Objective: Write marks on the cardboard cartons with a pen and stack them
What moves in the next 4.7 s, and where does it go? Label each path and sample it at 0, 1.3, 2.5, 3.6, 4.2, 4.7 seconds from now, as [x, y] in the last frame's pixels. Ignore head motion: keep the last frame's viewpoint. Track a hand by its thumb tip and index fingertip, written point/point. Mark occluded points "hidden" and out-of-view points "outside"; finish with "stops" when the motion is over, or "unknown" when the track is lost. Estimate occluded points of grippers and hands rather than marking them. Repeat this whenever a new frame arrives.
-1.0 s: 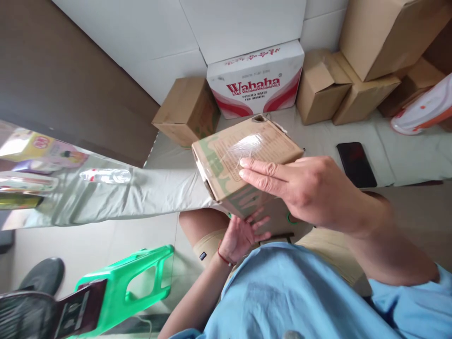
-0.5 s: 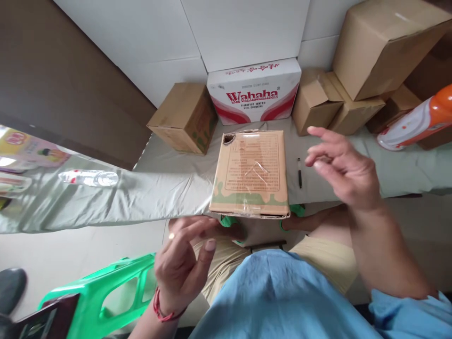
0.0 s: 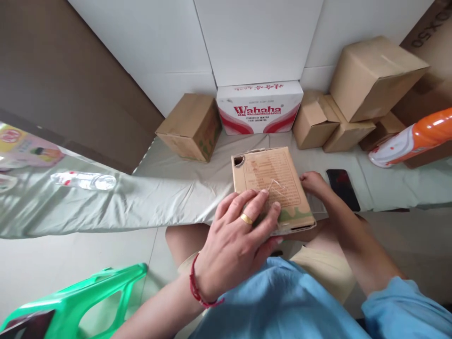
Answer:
green-printed coconut carton with corner hole: [272, 188] [277, 197] stops
marker pen: hidden [251, 139] [264, 121] [253, 131] [262, 125] [261, 127]
left hand: [277, 234]/[278, 208] [300, 229]/[276, 184] stops

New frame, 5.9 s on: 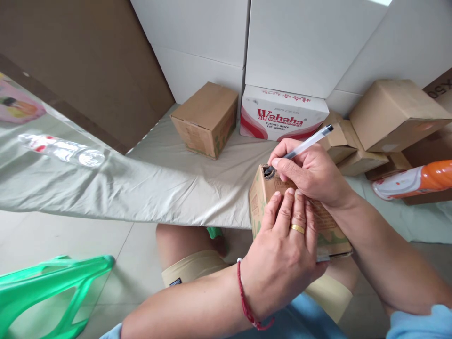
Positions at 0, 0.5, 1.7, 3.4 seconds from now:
green-printed coconut carton with corner hole: [297, 212] [297, 213] [289, 207] [277, 212]
black smartphone: hidden hidden [363, 217] [306, 212]
left hand: [330, 257]/[309, 203] [330, 258]/[310, 203] [220, 254]/[207, 221] [284, 277]/[293, 254]

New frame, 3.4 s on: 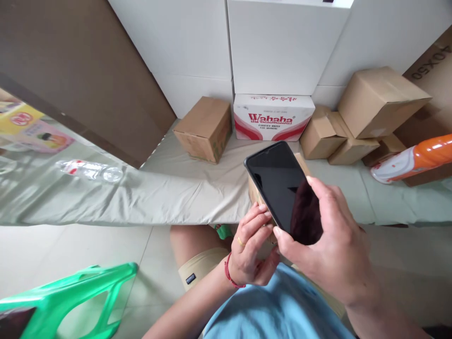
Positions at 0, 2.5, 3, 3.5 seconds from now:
green-printed coconut carton with corner hole: [272, 202] [280, 224] [199, 166] [135, 120]
black smartphone: [286, 195] [347, 200] stops
left hand: [275, 251]/[276, 228] [239, 251]/[246, 207] unknown

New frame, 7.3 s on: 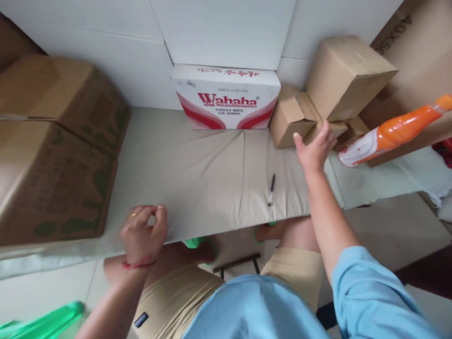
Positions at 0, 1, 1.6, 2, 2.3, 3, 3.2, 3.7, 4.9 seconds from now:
plain brown carton with corner hole: [347, 77] [370, 67] [280, 211] [281, 222] [250, 240] [245, 265] [240, 265] [207, 230] [187, 217]
left hand: [162, 207]/[163, 217] [173, 206]/[174, 213] [185, 241]/[192, 234] [199, 293]/[199, 218] [200, 264]/[193, 225] [186, 232]/[200, 215] [176, 226]/[200, 213] [135, 240]/[157, 226] [144, 236]/[163, 232]
right hand: [294, 133]/[323, 122] [380, 91]/[430, 60] [319, 215]/[295, 220] [327, 223]/[309, 202] [294, 240]/[307, 191] [269, 273]/[274, 209] [272, 248]/[254, 213] [262, 257]/[233, 262] [278, 211]/[270, 210]

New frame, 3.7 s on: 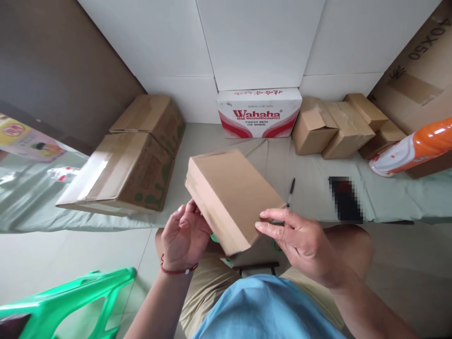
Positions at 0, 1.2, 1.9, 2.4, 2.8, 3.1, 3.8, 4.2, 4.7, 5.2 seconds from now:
marker pen: [290, 192] [290, 192] [297, 194] [316, 181] [335, 184] [318, 200] [272, 152] [272, 164] [268, 169] [268, 168]
plain brown carton with corner hole: [234, 200] [219, 200] [229, 209] [240, 204] [290, 200] [266, 183] [271, 200] [276, 206] stops
left hand: [188, 205]/[200, 201] [191, 208]/[201, 211] [222, 248]/[210, 204] [224, 246]/[202, 196] [254, 228]/[259, 179] [250, 208]/[230, 182] [284, 242]/[285, 217] [293, 249]/[285, 230] [293, 250]/[285, 228] [292, 248]/[286, 225]
right hand: [274, 232]/[251, 228] [293, 205]/[286, 206] [297, 189]/[298, 191] [310, 181]/[307, 180] [326, 173]/[315, 175] [301, 187]/[303, 190] [251, 174]/[254, 177] [256, 177]/[258, 183] [253, 184]/[255, 188] [254, 184]/[257, 188]

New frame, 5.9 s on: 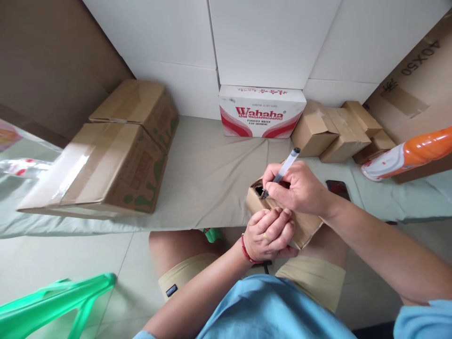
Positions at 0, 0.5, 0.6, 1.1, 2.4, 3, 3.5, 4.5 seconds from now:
marker pen: [281, 172] [284, 167] [288, 161] [288, 160] [290, 164] [287, 161] [286, 162] [321, 187]
plain brown carton with corner hole: [285, 209] [285, 208] [285, 208] [284, 209] [285, 209] [285, 210] [284, 210] [282, 196]
left hand: [300, 250]/[296, 229] [299, 247]/[295, 227] [300, 248]/[295, 227] [298, 249]/[295, 226] [301, 249]/[296, 227] [302, 249]/[296, 228] [302, 249]/[296, 227] [278, 239]/[285, 226]
right hand: [270, 185]/[274, 192] [271, 178]/[275, 186] [271, 173]/[274, 182] [271, 174]/[275, 182] [269, 176]/[272, 184] [265, 174]/[267, 181] [265, 177]/[269, 182] [315, 182]/[311, 180]

